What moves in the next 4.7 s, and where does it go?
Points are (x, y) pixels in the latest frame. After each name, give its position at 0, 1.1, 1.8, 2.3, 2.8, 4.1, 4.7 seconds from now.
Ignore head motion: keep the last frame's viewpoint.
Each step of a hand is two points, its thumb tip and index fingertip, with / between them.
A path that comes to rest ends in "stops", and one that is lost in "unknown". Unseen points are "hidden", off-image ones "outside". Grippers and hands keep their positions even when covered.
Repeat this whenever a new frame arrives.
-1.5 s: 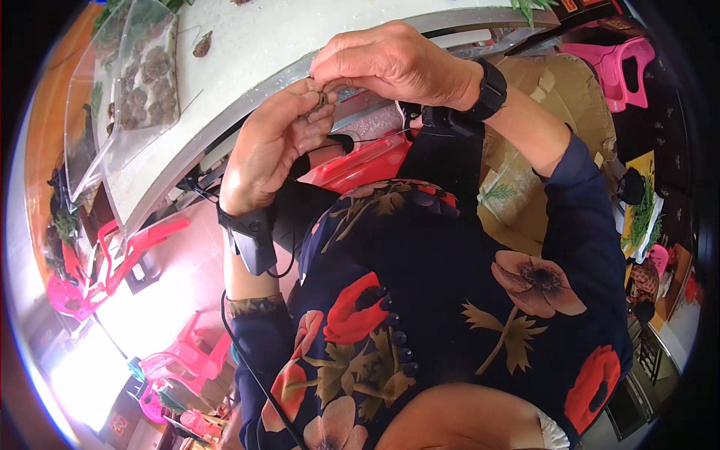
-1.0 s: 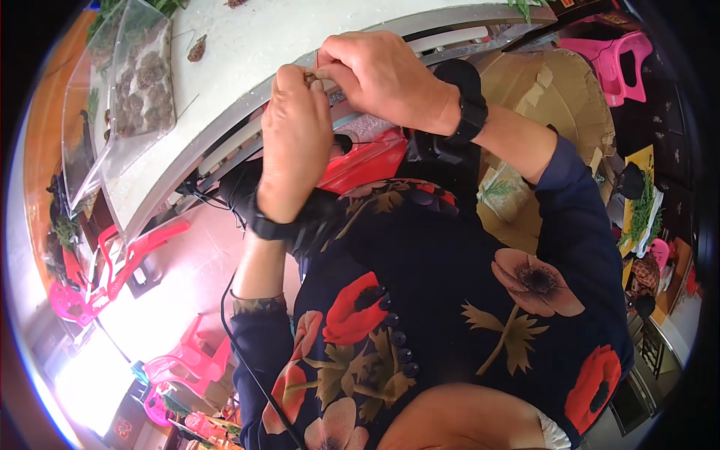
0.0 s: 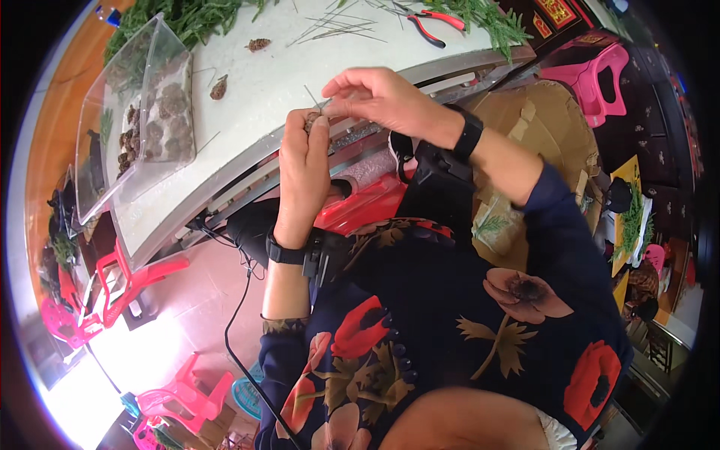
brown pine cone with wire stem: (313, 119) (379, 64) (378, 63) (374, 62) (383, 54) (329, 98) (353, 78)
green artificial pine sprig: hidden hidden hidden outside (279, 18) (291, 66) (273, 94)
left hand: (324, 122)/(325, 122) (256, 40)/(256, 42) (260, 4)/(253, 1) (242, 6)/(236, 2) (262, 32)/(262, 15) (284, 92)/(278, 82) (239, 105)/(250, 93)
right hand: (328, 115)/(328, 108) (386, 52)/(382, 48) (384, 53)/(381, 51) (382, 52)/(380, 50) (392, 46)/(386, 46) (337, 94)/(337, 88) (366, 57)/(353, 65)

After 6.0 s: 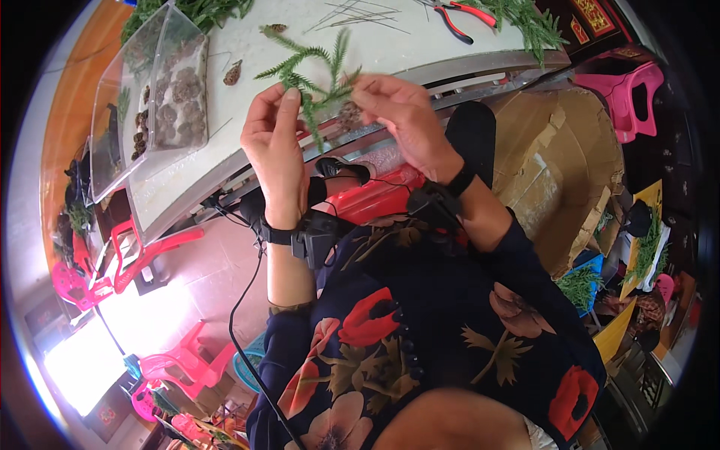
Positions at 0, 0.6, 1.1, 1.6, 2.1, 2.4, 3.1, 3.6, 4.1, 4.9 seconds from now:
brown pine cone with wire stem: (350, 114) (337, 98) (339, 99) (349, 108) (359, 119) (366, 126) (380, 117) (386, 112) (384, 113) (354, 124)
green artificial pine sprig: (313, 81) (309, 80) (312, 86) (305, 87) (306, 97) (291, 119) (272, 108) (285, 92) (289, 103) (310, 106)
left hand: (290, 92)/(291, 86) (298, 102)/(299, 90) (285, 102)/(297, 88) (287, 106)/(295, 86) (271, 108)/(287, 91) (245, 116)/(264, 117) (247, 111)/(254, 106) (256, 113)/(272, 97) (260, 110)/(273, 97) (287, 117)/(294, 108)
right hand: (364, 89)/(353, 81) (340, 85)/(338, 80) (349, 86)/(353, 81) (350, 85)/(355, 80) (341, 103)/(346, 98) (358, 107)/(359, 102) (385, 91)/(369, 101) (390, 86)/(378, 97) (387, 86)/(376, 98) (338, 114)/(345, 109)

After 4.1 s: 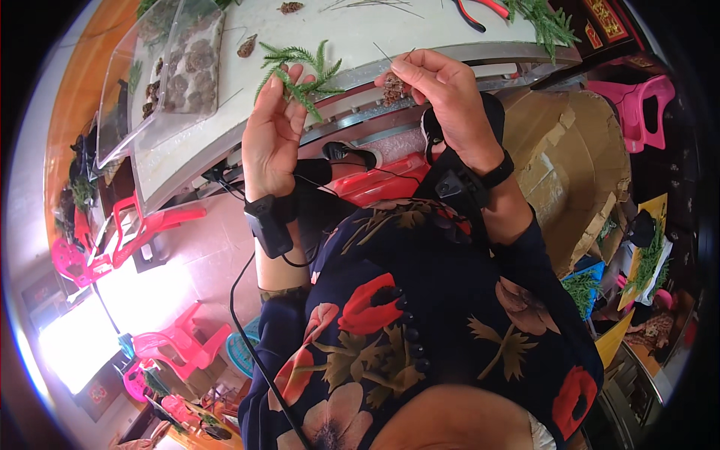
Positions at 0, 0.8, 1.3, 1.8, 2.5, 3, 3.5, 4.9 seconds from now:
brown pine cone with wire stem: (395, 88) (365, 96) (345, 102) (343, 106) (341, 112) (345, 145) (343, 155) (363, 133)
green artificial pine sprig: (302, 77) (322, 78) (322, 88) (332, 78) (340, 95) (361, 129) (358, 145) (380, 129)
left hand: (272, 81)/(286, 70) (299, 86)/(306, 79) (298, 94)/(310, 84) (330, 94)/(331, 86) (329, 100)/(325, 95) (335, 112)/(342, 110) (336, 118)/(345, 120) (367, 111)/(371, 110)
right hand: (399, 62)/(388, 73) (349, 86)/(356, 81) (352, 101)/(348, 86) (346, 105)/(344, 85) (351, 90)/(347, 90) (353, 94)/(345, 90) (359, 110)/(352, 103) (393, 98)/(366, 81)

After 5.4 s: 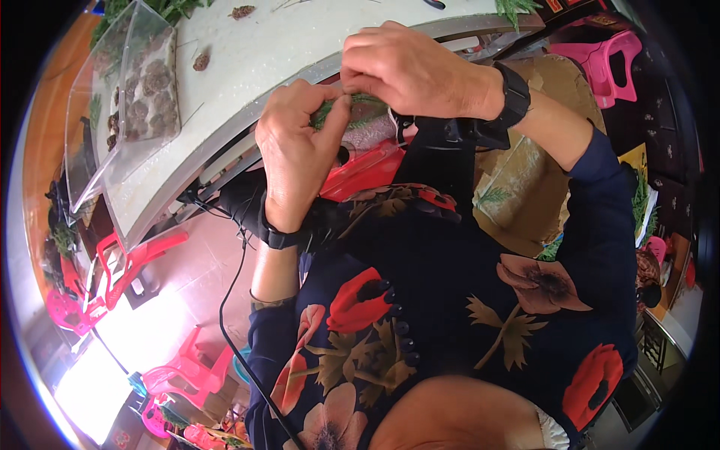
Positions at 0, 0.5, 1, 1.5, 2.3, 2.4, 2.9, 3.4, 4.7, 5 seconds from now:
brown pine cone with wire stem: (334, 133) (334, 139) (334, 145) (322, 131) (306, 114) (302, 112) hidden hidden (312, 102) (314, 105)
green artificial pine sprig: (328, 111) (343, 122) (355, 142) (349, 110) (325, 86) (322, 83) (309, 72) (312, 72) (330, 95) (334, 98)
red and black pliers: (434, 3) (434, 3) (434, 3) (434, 3) outside outside (352, 70) (347, 70) (361, 71) (366, 72)
left hand: (337, 101)/(337, 102) (345, 108)/(350, 105) (334, 107)/(344, 109) (333, 113)/(327, 106) (297, 83)/(305, 77) (296, 80)/(301, 74) (291, 76)/(291, 76) (293, 79)/(290, 74) (301, 77)/(307, 75) (305, 77)/(312, 74)
right hand: (357, 92)/(358, 79) (356, 95)/(355, 81) (356, 87)/(346, 78) (360, 100)/(366, 95) outside outside (361, 91)/(371, 88) (353, 91)/(368, 87) (371, 89)/(371, 83) (374, 93)/(374, 90)

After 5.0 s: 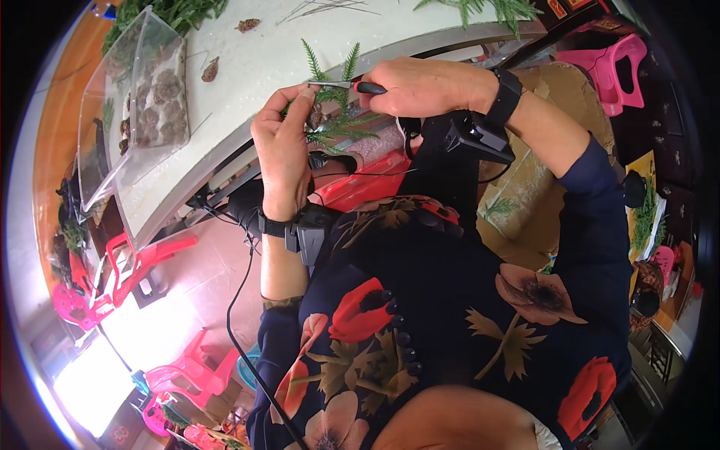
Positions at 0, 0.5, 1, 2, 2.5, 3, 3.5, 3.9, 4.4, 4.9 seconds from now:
brown pine cone with wire stem: (316, 117) (317, 120) (305, 127) outside outside hidden hidden hidden hidden hidden
red and black pliers: (360, 87) (363, 92) (356, 93) (371, 79) hidden hidden hidden hidden outside outside
small brown pine cone: (248, 25) (248, 25) (248, 25) (248, 25) (248, 25) (248, 25) (248, 25) (248, 25) (247, 46) (247, 71)
left hand: (307, 90)/(314, 87) (310, 95)/(319, 92) (297, 95)/(308, 92) (303, 96)/(318, 99) (251, 82)/(251, 70) (263, 126)/(266, 121) (273, 71)/(277, 69) (237, 98)/(241, 93) (247, 20)/(229, 28) (247, 68)/(240, 59)
right hand: (374, 105)/(375, 102) (380, 107)/(387, 102) (368, 108)/(372, 104) (375, 117)/(372, 104) outside outside unknown

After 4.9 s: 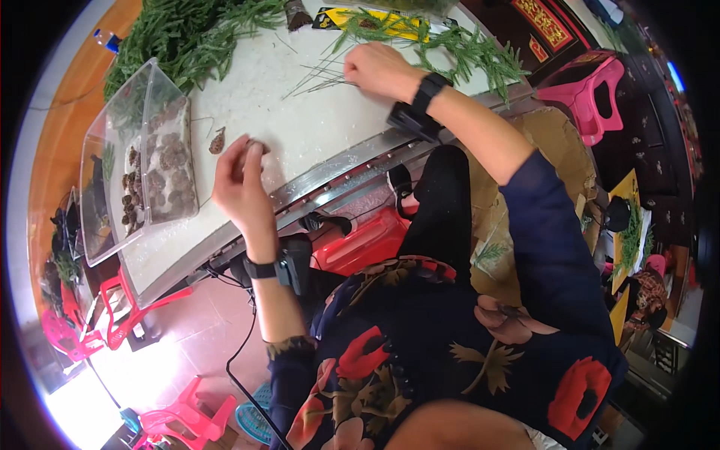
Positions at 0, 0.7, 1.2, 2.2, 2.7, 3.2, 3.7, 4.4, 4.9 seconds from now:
small brown pine cone: (254, 151) (272, 164) (272, 164) (265, 167) (270, 172) (276, 182) (280, 174) (281, 182) (290, 181)
thin metal wire: hidden hidden hidden (337, 50) (290, 156) (296, 180) (298, 177) (299, 184) (279, 180)
left hand: (254, 147)/(246, 137) (278, 160)/(271, 151) (282, 161)/(276, 151) (273, 164)/(262, 150) (279, 179)/(260, 160) (290, 187)/(255, 163) (292, 185)/(265, 161) (251, 180)/(262, 163) (256, 183)/(278, 156)
right hand: (353, 74)/(358, 76) (334, 75)/(338, 77) (333, 69)/(336, 69) (331, 51)/(326, 57) (307, 159)/(306, 157) (321, 172)/(314, 171) (316, 176)/(305, 164) (315, 182)/(314, 178) (315, 184)/(316, 178)

